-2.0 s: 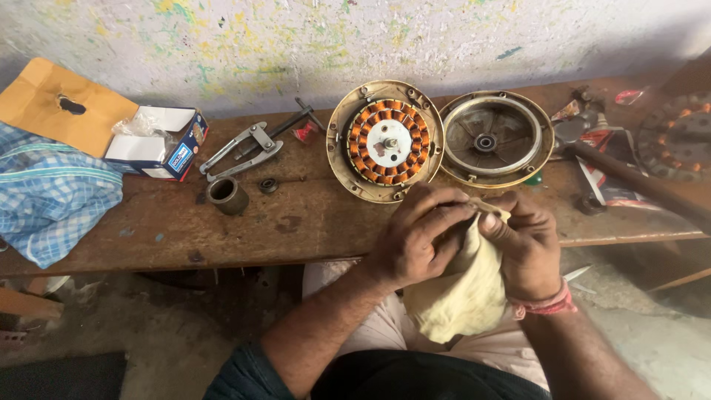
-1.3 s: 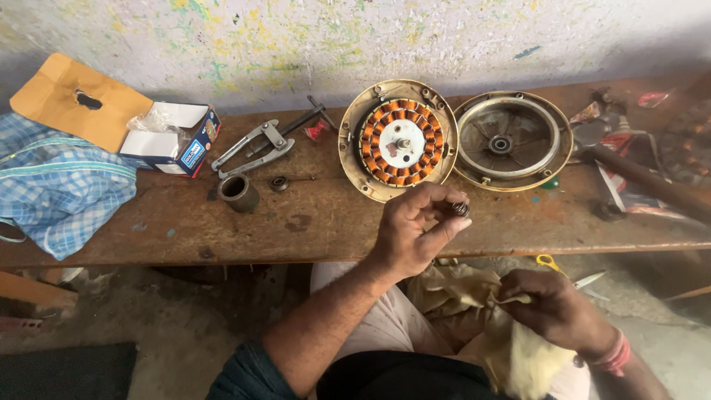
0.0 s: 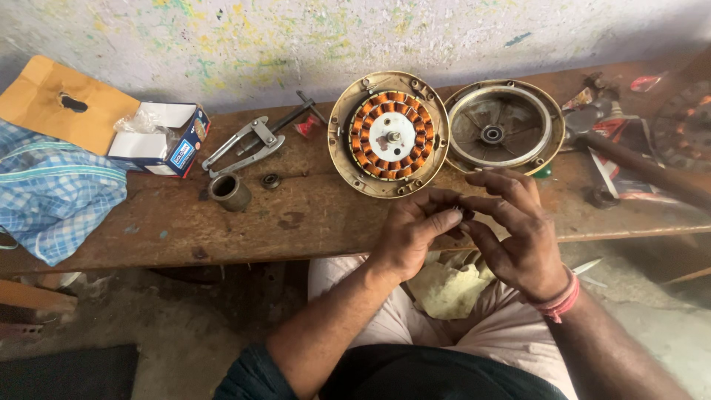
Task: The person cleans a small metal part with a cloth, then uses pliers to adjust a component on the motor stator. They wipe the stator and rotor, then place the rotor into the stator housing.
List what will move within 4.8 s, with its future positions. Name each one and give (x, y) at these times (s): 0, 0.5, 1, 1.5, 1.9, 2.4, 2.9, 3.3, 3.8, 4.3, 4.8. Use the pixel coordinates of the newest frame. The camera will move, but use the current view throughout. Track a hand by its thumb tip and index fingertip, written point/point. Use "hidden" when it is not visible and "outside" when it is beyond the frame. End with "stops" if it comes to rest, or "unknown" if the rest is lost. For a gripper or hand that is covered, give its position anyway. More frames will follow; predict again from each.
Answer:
small metal coil spring: (459, 211) (461, 209) (460, 208) (456, 209) (393, 168) (303, 109) (316, 113) (314, 111) (319, 113) (273, 107) hidden
copper-wound stator in housing: (389, 136) (389, 136) (389, 136) (389, 136) (389, 136) (389, 136) (389, 136) (389, 136) (387, 132) (342, 128) (321, 128)
left hand: (454, 213)/(460, 199) (455, 217)/(462, 201) (457, 219)/(465, 206) (455, 217)/(459, 208) (389, 174)/(396, 154) (307, 112)/(308, 100) (320, 120)/(318, 105) (318, 120)/(315, 106) (318, 119)/(322, 113) (276, 110)/(276, 104) (261, 107)/(257, 101)
right hand: (468, 226)/(464, 198) (467, 222)/(473, 205) (468, 218)/(469, 203) (476, 225)/(477, 201) (478, 221)/(476, 202) (511, 199)/(511, 184) (462, 230)/(468, 173) (437, 205)/(447, 168) (408, 205)/(423, 165) (380, 208)/(383, 174) (364, 205)/(365, 170)

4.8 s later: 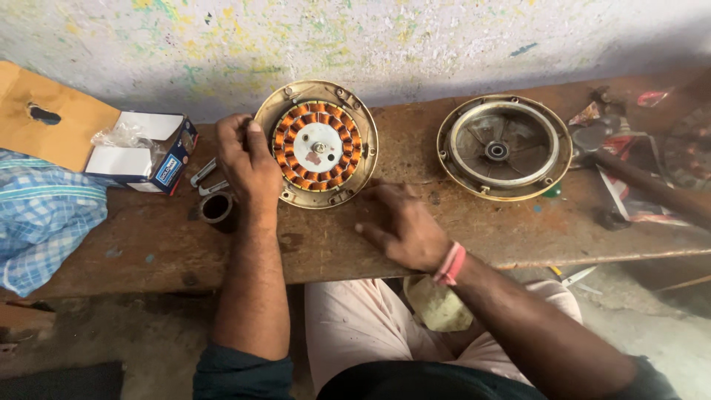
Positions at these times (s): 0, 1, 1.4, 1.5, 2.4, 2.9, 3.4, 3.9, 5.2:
round rotor cover with bearing: (504, 147) (504, 147) (504, 147) (504, 147) (504, 147) (501, 149) (511, 138) (508, 140) (488, 156)
red-handled pliers: hidden hidden outside outside (146, 183) (136, 189) stops
left hand: (251, 124)/(247, 118) (307, 133)/(297, 120) (301, 132)/(293, 118) (307, 135)/(299, 121) (141, 193)/(132, 196) (410, 162)/(407, 165) (452, 140)/(452, 138) (452, 142)/(457, 136) (462, 164)/(456, 146)
right hand: (363, 229)/(363, 192) (509, 206)/(521, 177) (509, 206)/(523, 177) (507, 205)/(522, 177) (523, 199)/(540, 177) (534, 164)/(575, 148) (549, 148)/(593, 126) (546, 148)/(585, 122) (353, 151)/(347, 131)

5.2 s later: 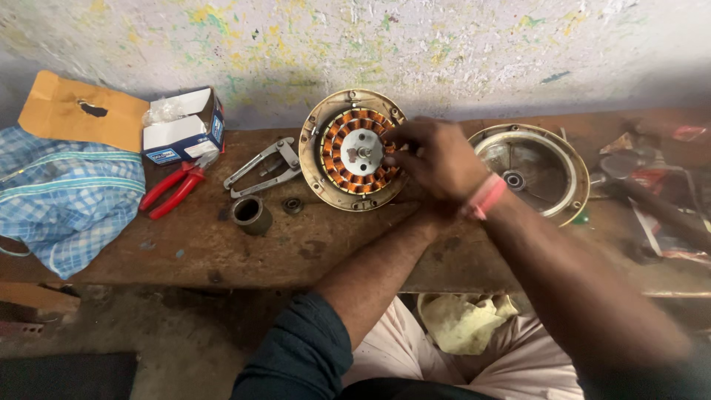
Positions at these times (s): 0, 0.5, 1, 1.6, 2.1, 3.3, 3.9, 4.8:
small metal coil spring: hidden hidden (483, 170) hidden hidden (476, 216) (482, 156) (480, 156)
round rotor cover with bearing: (524, 176) (524, 173) (516, 177) (521, 182) (530, 181) (540, 165) stops
red-handled pliers: (181, 183) (181, 183) (181, 183) (150, 205) (192, 171) (544, 199) (511, 212) (499, 213)
left hand: (496, 182)/(492, 164) (486, 182)/(484, 166) (487, 177)/(482, 168) (206, 146)/(189, 140) (198, 185)/(186, 185) (479, 227)/(482, 210) (474, 162)/(481, 152) (470, 165)/(475, 147)
right hand: (393, 160)/(388, 141) (371, 145)/(363, 135) (520, 138)/(533, 111) (520, 232)/(529, 211) (508, 233)/(521, 217) (534, 231)/(523, 202) (511, 251)/(496, 237) (515, 257)/(492, 241)

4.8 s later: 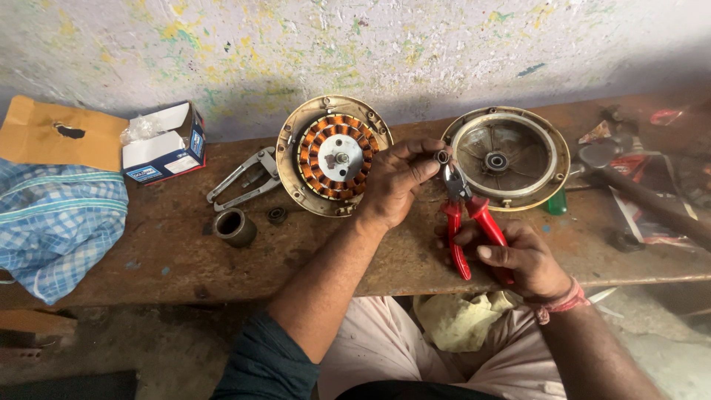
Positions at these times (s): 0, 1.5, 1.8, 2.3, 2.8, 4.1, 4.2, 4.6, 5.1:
small metal coil spring: (442, 157) (438, 164) (438, 164) (438, 168) (435, 166) (437, 176) (435, 176) (428, 166) (423, 157)
red-handled pliers: (467, 211) (468, 207) (470, 208) (474, 207) (454, 223) (459, 224) (457, 222) (456, 208) (448, 199)
left hand: (433, 166)/(437, 148) (430, 169)/(434, 160) (432, 168)/(436, 157) (434, 171)/(442, 164) (424, 170)/(429, 155) (430, 178)/(439, 167) (429, 177)/(436, 168) (419, 166)/(427, 157) (412, 155)/(423, 150)
right hand: (482, 254)/(461, 240) (463, 244)/(468, 218) (463, 244)/(472, 212) (474, 240)/(481, 205) (473, 251)/(442, 243) (479, 240)/(450, 241) (465, 251)/(447, 233) (454, 239)/(459, 216) (446, 235)/(440, 226)

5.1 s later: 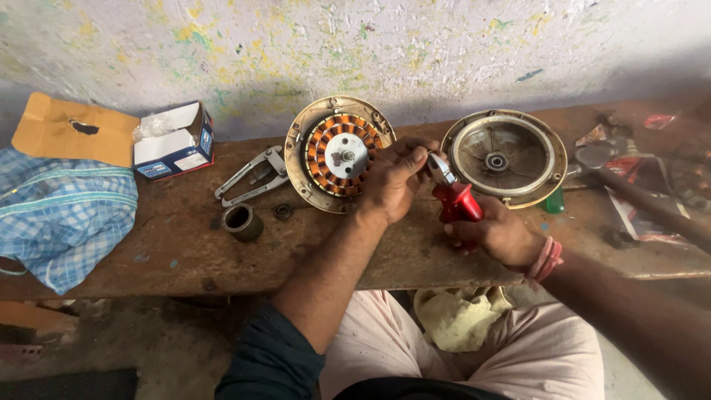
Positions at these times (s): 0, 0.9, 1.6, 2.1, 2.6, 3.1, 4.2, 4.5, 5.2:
small metal coil spring: (429, 154) (431, 162) (439, 167) (431, 162) (438, 161) (439, 166) stops
red-handled pliers: (453, 194) (459, 202) (462, 210) (463, 200) (464, 223) (460, 221) (461, 214) (465, 216) (475, 212)
left hand: (419, 152)/(429, 147) (425, 164)/(433, 155) (433, 167)/(441, 163) (426, 162)/(435, 161) (426, 163)/(426, 156) (430, 172)/(428, 162) (434, 175)/(432, 166) (437, 178)/(440, 162) (442, 179)/(444, 159)
right hand: (451, 231)/(445, 222) (461, 223)/(447, 207) (481, 223)/(452, 219) (465, 226)/(459, 224) (484, 237)/(456, 238) (477, 233)/(451, 239) (459, 233)/(449, 229) (472, 231)/(457, 231) (488, 254)/(466, 227)

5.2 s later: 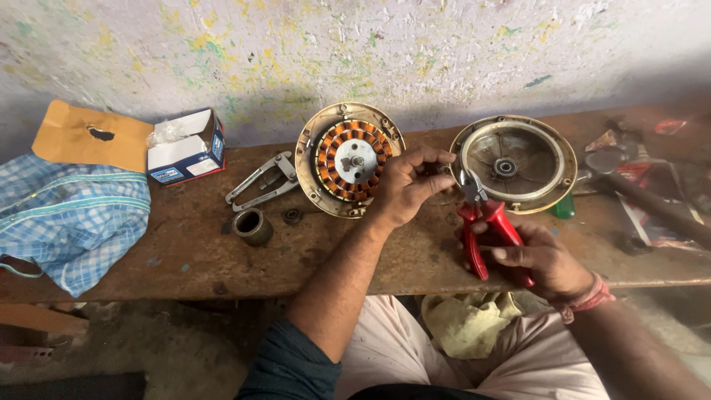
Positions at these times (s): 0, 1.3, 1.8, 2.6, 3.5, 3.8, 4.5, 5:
red-handled pliers: (483, 214) (473, 224) (482, 224) stops
left hand: (450, 181)/(452, 161) (433, 165)/(444, 163) (429, 162)/(433, 171) (438, 169)/(451, 166) (445, 172)/(453, 170) (435, 168)/(450, 154) (437, 173)/(441, 155) (437, 171)/(439, 165)
right hand: (497, 256)/(474, 229) (490, 254)/(471, 239) (499, 255)/(477, 241) (497, 255)/(478, 245) (497, 252)/(479, 240) (497, 246)/(478, 235) (495, 254)/(476, 242) (492, 255)/(472, 243)

